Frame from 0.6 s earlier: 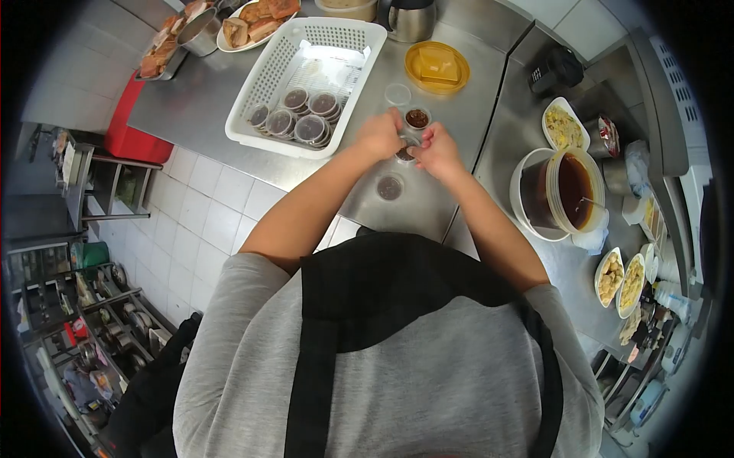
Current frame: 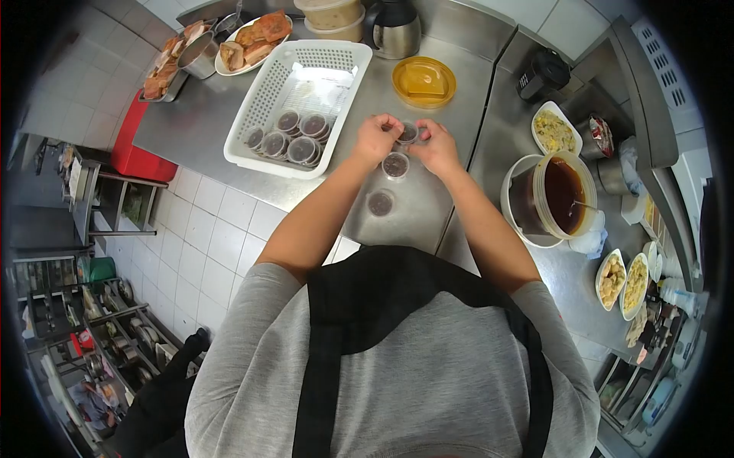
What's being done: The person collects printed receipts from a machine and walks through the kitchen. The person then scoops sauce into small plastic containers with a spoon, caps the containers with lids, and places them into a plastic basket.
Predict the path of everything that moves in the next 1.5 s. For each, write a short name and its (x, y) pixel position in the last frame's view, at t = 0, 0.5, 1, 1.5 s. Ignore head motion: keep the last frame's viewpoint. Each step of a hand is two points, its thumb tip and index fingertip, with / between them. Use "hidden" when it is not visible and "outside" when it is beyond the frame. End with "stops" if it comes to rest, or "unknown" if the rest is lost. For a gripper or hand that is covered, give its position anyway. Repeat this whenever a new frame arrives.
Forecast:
small plastic sauce cup: (408, 135) (406, 138) (395, 150) (392, 168)
small clear plastic lid: (405, 131) (406, 135) (394, 147) (390, 167)
left hand: (399, 127)/(399, 127) (403, 132)/(394, 121) (391, 197)/(370, 154) (382, 226)/(358, 178)
right hand: (411, 147)/(419, 125) (408, 131)/(415, 128) (403, 146)/(405, 140) (394, 183)/(380, 153)

